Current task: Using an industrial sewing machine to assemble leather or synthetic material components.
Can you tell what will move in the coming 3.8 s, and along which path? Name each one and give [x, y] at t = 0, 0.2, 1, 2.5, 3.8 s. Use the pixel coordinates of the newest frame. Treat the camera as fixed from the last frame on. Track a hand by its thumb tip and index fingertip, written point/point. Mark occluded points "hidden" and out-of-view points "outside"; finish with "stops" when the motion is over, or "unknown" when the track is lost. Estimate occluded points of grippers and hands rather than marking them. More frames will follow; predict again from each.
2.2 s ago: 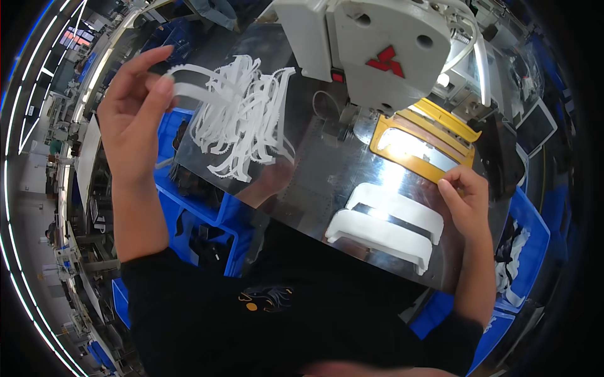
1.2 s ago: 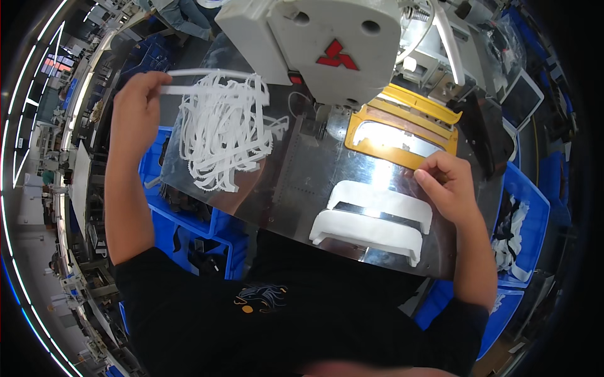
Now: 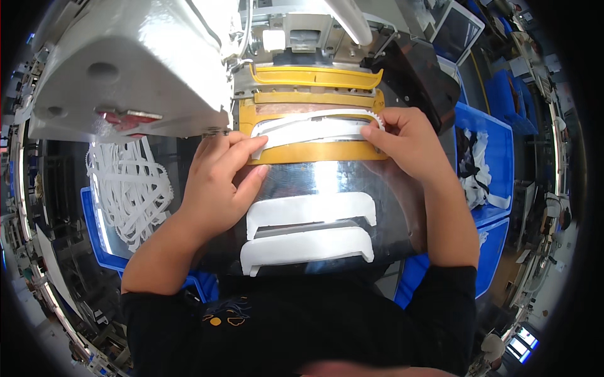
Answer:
thin white notched strip: [316, 118] [317, 116] [314, 121] [287, 116] hidden
wide white curved panel: [311, 207] [311, 207] [311, 207] [311, 207] [312, 133]
left hand: [260, 170]/[262, 148] [259, 179]/[260, 146] [251, 183]/[249, 147] [261, 205]/[252, 192] [274, 216]/[279, 202]
right hand: [362, 131]/[371, 140] [363, 139]/[376, 144] [368, 141]/[397, 138] [332, 155]/[329, 140] [315, 128]/[318, 127]

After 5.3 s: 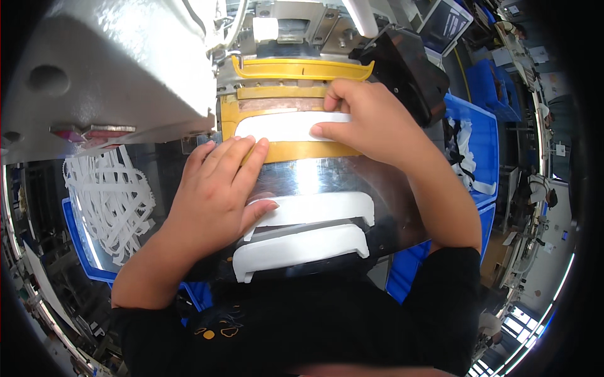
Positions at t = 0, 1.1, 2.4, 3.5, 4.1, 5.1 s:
black curved leather panel: hidden hidden [403, 62] [287, 124] [285, 129] [299, 131]
left hand: [267, 206]/[261, 146] [272, 218]/[259, 152] [265, 220]/[253, 164] [239, 185]/[236, 156] [245, 192]/[243, 148] [227, 183]/[230, 158]
right hand: [319, 132]/[336, 115] [355, 131]/[377, 137] [412, 63]/[419, 66] [303, 111]/[302, 109] [297, 119]/[304, 116] [351, 131]/[374, 139]

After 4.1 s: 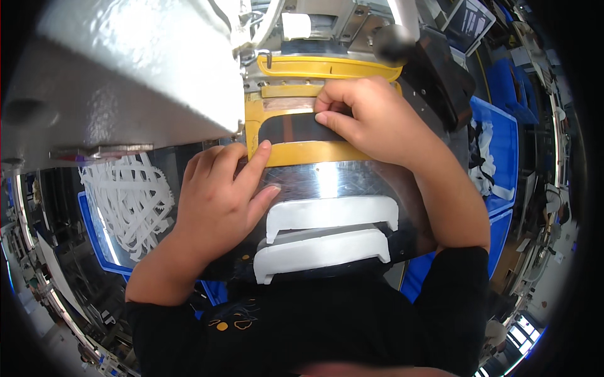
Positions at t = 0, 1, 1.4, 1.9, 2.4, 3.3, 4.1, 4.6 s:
yellow hinged sewing template: [319, 113] [319, 113] [319, 113] [319, 113] [324, 114] [269, 125] [266, 125] [289, 122]
black curved leather panel: [307, 128] [321, 130] [319, 130] [319, 130] [329, 128] hidden hidden hidden
left hand: [266, 192]/[264, 148] [247, 182]/[250, 158] [246, 184]/[244, 158] [247, 192]/[245, 162] [257, 192]/[263, 173] [270, 208]/[258, 154] [279, 213]/[256, 155] [298, 222]/[289, 158]
right hand: [320, 119]/[327, 116] [374, 131]/[397, 140] [395, 151]/[408, 146] [407, 164]/[396, 149] [431, 75]/[416, 86] [348, 177]/[338, 153] [343, 186]/[331, 156] [335, 184]/[324, 154]

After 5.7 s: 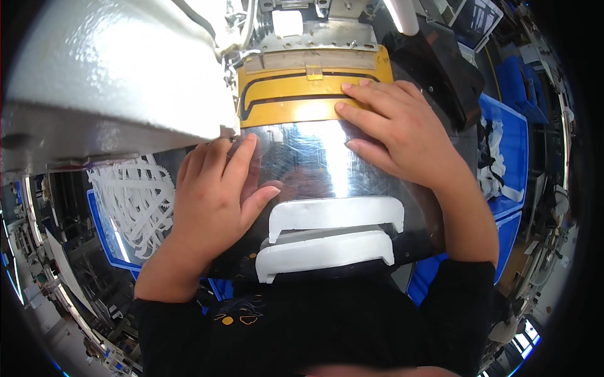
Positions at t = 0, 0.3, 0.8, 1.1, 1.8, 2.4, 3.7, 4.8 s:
yellow hinged sewing template: [314, 87] [313, 86] [307, 94] [301, 101] [256, 104] [240, 108] [241, 100] [220, 136]
left hand: [263, 190]/[246, 140] [261, 183]/[239, 131] [259, 181]/[238, 134] [259, 181]/[241, 135] [256, 181]/[240, 130] [257, 185]/[237, 133] [256, 188]/[227, 123] [273, 226]/[247, 156]
right hand: [357, 139]/[347, 110] [357, 138]/[347, 110] [352, 145]/[340, 117] [349, 147]/[337, 124] [346, 157]/[331, 129] stops

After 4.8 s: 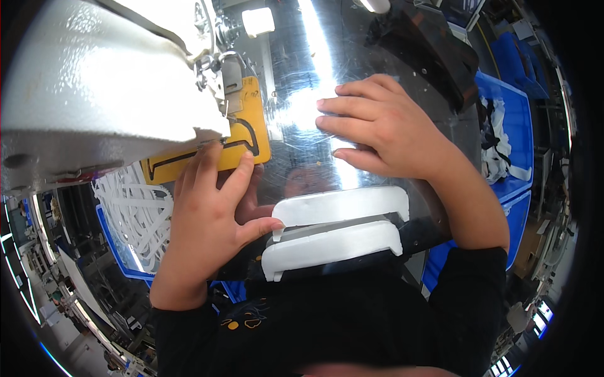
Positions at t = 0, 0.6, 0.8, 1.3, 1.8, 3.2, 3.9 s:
yellow hinged sewing template: [215, 141] [239, 127] [236, 127] [243, 126] [320, 116] [319, 105] [319, 105]
black curved leather panel: hidden hidden hidden hidden hidden [329, 118] [238, 173]
left hand: [277, 226]/[243, 159] [301, 232]/[282, 159] [303, 231]/[282, 158] [289, 219]/[278, 161] [286, 218]/[272, 168] [274, 198]/[246, 156] [175, 218]/[170, 198]
right hand: [341, 148]/[325, 123] [343, 151]/[347, 134] [342, 150]/[349, 133] [346, 146]/[346, 128] [368, 125]/[366, 110] [379, 108]/[389, 96] [403, 117]/[399, 105]

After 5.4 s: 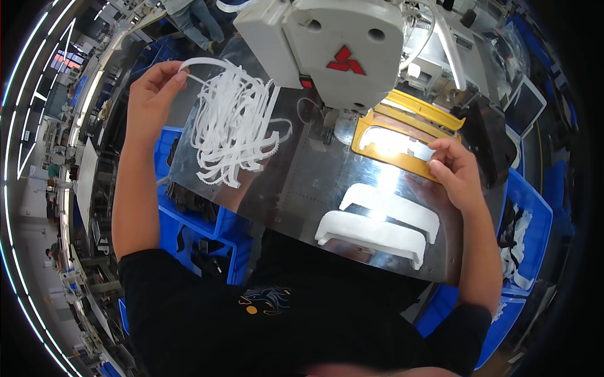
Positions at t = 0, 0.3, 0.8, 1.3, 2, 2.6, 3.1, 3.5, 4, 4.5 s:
thin white notched strip: [208, 63] [224, 76] [199, 56] [195, 82] [408, 162] [402, 140] [408, 143] stops
left hand: [183, 76]/[187, 68] [196, 90]/[199, 87] [172, 86]/[178, 85] [168, 93]/[170, 85] [358, 162]/[375, 146] [353, 172]/[363, 141] [348, 175]/[356, 141] [347, 175]/[359, 142] [345, 175]/[353, 146] [344, 173]/[350, 148]
right hand: [430, 165]/[429, 150] [429, 166]/[428, 152] [427, 167]/[426, 154] [426, 170]/[425, 156] [431, 186]/[431, 180] [432, 158]/[436, 153] [434, 166]/[454, 170] [437, 172]/[459, 170] [438, 173]/[460, 170] [442, 175]/[457, 172]

